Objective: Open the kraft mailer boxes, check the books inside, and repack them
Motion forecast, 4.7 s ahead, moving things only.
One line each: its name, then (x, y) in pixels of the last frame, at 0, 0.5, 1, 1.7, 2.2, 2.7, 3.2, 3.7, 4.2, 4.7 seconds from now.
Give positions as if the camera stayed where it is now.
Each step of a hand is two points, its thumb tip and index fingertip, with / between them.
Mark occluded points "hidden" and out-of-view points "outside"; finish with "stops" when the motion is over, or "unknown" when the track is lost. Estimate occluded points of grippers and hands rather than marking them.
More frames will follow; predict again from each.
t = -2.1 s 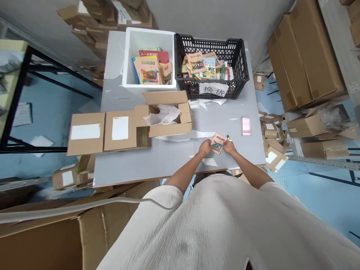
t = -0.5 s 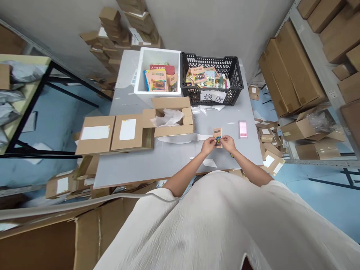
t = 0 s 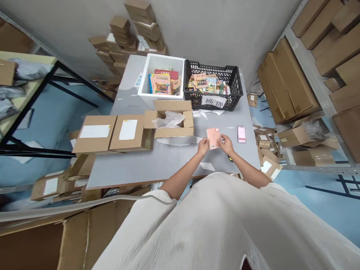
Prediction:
small peach picture book: (214, 138) (216, 138) (210, 138) (210, 129) (200, 122) (182, 105) (177, 85) (158, 85) stops
left hand: (211, 137)/(211, 142) (209, 141)/(209, 139) (208, 136)/(208, 138) (206, 137)/(206, 136) (195, 133)/(194, 130) (178, 121)/(177, 115) (168, 121)/(171, 116) (165, 122)/(168, 118) (157, 130)/(152, 121) (165, 136)/(163, 126)
right hand: (218, 140)/(218, 136) (219, 139)/(220, 139) (215, 143)/(214, 140) (216, 135)/(217, 135) (207, 129)/(208, 128) (191, 115)/(195, 114) (185, 96)/(187, 95) (189, 106)/(188, 103) (195, 119)/(195, 117) (194, 122)/(195, 120)

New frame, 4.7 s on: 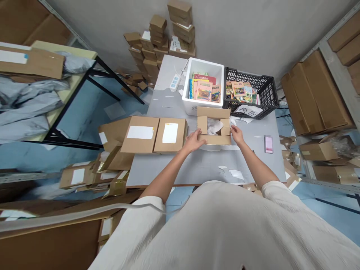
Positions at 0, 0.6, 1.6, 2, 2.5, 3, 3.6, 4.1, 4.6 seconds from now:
open kraft box with packing paper: (214, 128) (213, 125) (215, 129) (220, 134) (194, 137) (144, 147) (101, 158) (114, 160) (115, 160)
left hand: (206, 141)/(203, 130) (201, 130)/(197, 124) (206, 142)/(205, 135) (215, 154)/(213, 145) (189, 168)/(183, 158) (119, 192)/(105, 184) (53, 215)/(32, 211) (99, 192)/(92, 182) (152, 163)/(152, 152)
right hand: (230, 128)/(230, 126) (231, 128)/(230, 129) (231, 140)/(230, 136) (242, 148)/(240, 143) (221, 151)/(217, 144) (164, 162)/(159, 156) (97, 174)/(96, 168) (119, 167)/(121, 161) (172, 151)/(172, 147)

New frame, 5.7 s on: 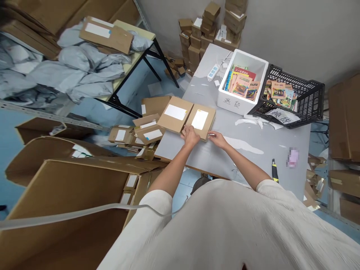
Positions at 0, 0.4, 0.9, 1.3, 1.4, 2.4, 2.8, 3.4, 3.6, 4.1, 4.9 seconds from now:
small taped kraft box with white label: (200, 121) (202, 123) (219, 131) (240, 142) (244, 144) (251, 148) (251, 149) (252, 152) (252, 152) (255, 149) (255, 150)
left hand: (199, 137)/(193, 128) (201, 139)/(196, 133) (213, 145)/(210, 140) (231, 155)/(229, 150) (235, 156)/(233, 152) (244, 164)/(245, 163) (239, 158)/(239, 156) (239, 150)/(239, 140) (243, 147)/(241, 137) (242, 144)/(238, 142) (245, 145)/(243, 135)
right hand: (208, 137)/(206, 134) (209, 140)/(208, 134) (224, 148)/(224, 144) (242, 157)/(241, 156) (247, 159)/(245, 158) (254, 149)/(255, 139) (262, 150)/(262, 145) (264, 157)/(266, 150) (264, 154)/(268, 146) (270, 154)/(269, 154) (268, 155)/(272, 147)

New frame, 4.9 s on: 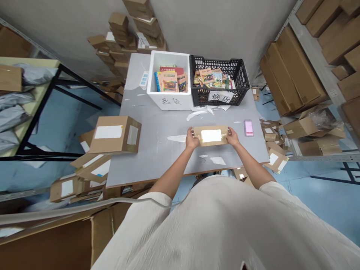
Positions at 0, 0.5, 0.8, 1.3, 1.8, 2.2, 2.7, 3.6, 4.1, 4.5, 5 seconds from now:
small taped kraft box with white label: (211, 136) (211, 138) (211, 138) (212, 133) (213, 135) (213, 135) (198, 132) (208, 131) (217, 129) (203, 128) (197, 131)
left hand: (200, 135)/(194, 127) (199, 142)/(194, 137) (199, 142)/(195, 134) (200, 131)/(191, 125) (200, 138)/(196, 135) (200, 139)/(202, 134) (203, 132)/(200, 130) (197, 134)/(196, 130) (213, 136)/(218, 131) (216, 135)/(217, 129) (186, 136)/(183, 126)
right hand: (225, 135)/(227, 126) (224, 140)/(226, 138) (223, 139)/(225, 133) (223, 130)/(228, 124) (226, 135)/(227, 133) (227, 135)/(227, 133) (208, 132)/(207, 130) (216, 132)/(217, 127) (230, 132)/(229, 129) (221, 131)/(216, 129) (211, 136)/(212, 135)

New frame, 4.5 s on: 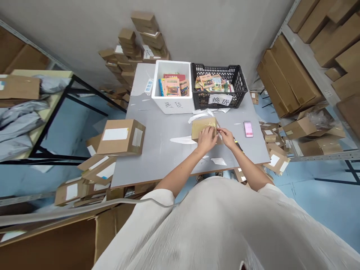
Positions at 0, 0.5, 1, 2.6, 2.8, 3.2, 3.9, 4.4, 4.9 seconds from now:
small taped kraft box with white label: (204, 129) (198, 132) (203, 135) (207, 136) stops
black and yellow utility knife: (238, 145) (238, 145) (238, 145) (238, 142) (242, 133) (213, 135) (207, 136) (204, 134) (209, 135)
left hand: (216, 135)/(216, 129) (187, 137)/(185, 128) (193, 144)/(190, 134) (205, 146)/(205, 139) (204, 147)/(205, 139) (205, 152)/(208, 142) stops
right hand: (220, 131)/(216, 130) (212, 137)/(213, 136) (216, 138)/(218, 135) (239, 147)/(240, 146) (244, 137)/(241, 138) (214, 136)/(213, 136) (208, 137)/(207, 135) (206, 136)/(206, 136) (211, 136)/(211, 137)

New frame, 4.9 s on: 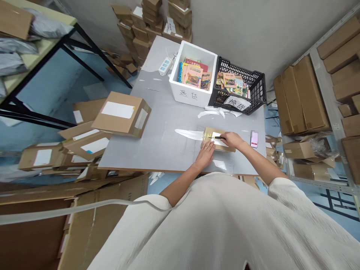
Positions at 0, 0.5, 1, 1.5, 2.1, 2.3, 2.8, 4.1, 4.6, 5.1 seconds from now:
black and yellow utility knife: (220, 138) (226, 140) (239, 143) (250, 146) (249, 150) (247, 148) (241, 144) (243, 149) (238, 148) (237, 146)
left hand: (211, 155)/(216, 145) (210, 151)/(216, 144) (209, 150)/(214, 144) (214, 149)/(216, 144) (222, 149)/(225, 143) (221, 151)/(224, 143) (217, 150)/(222, 142) (220, 149)/(223, 139) (219, 141)/(223, 133) (222, 139)/(223, 132)
right hand: (221, 140)/(220, 140) (227, 142)/(226, 142) (241, 145)/(239, 145) (251, 148)/(250, 150) (248, 152)/(246, 154) (245, 151)/(244, 151) (240, 146)/(237, 146) (240, 149)/(240, 152) (238, 151)/(235, 146) (235, 149)/(233, 144)

